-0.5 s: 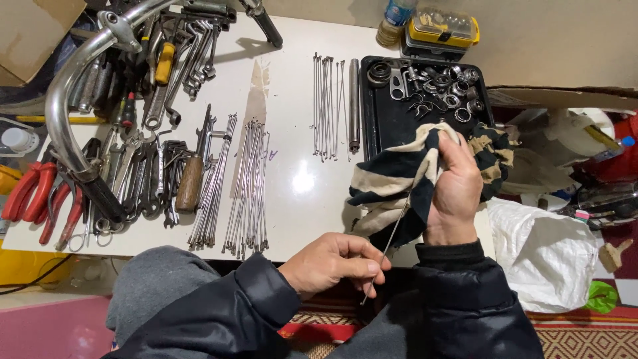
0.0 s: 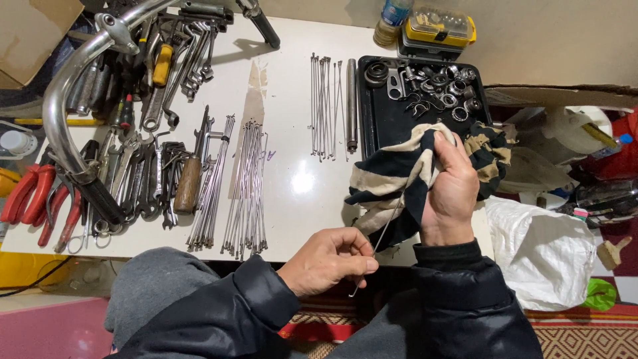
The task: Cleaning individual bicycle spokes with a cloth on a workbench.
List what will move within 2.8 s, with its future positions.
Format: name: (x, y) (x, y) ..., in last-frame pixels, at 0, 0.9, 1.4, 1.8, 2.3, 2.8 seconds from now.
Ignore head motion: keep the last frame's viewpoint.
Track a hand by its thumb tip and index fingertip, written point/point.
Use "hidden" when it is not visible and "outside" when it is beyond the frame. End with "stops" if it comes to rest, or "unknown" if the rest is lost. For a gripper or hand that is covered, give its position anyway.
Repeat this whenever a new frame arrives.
black and beige striped cloth: (401, 182) (403, 184) (396, 188) (363, 198) (393, 190) (392, 183)
thin metal bicycle spoke: (393, 214) (395, 214) (390, 208) (372, 182) (386, 213) (376, 204)
left hand: (376, 265)/(368, 262) (372, 261)/(366, 262) (369, 255)/(362, 255) (359, 232)/(360, 230) (363, 267)/(359, 256) (358, 229)/(354, 232)
right hand: (433, 136)/(433, 127) (438, 138)/(444, 146) (431, 148)/(432, 149) (378, 168)/(381, 172) (422, 141)/(421, 137) (423, 140)/(419, 134)

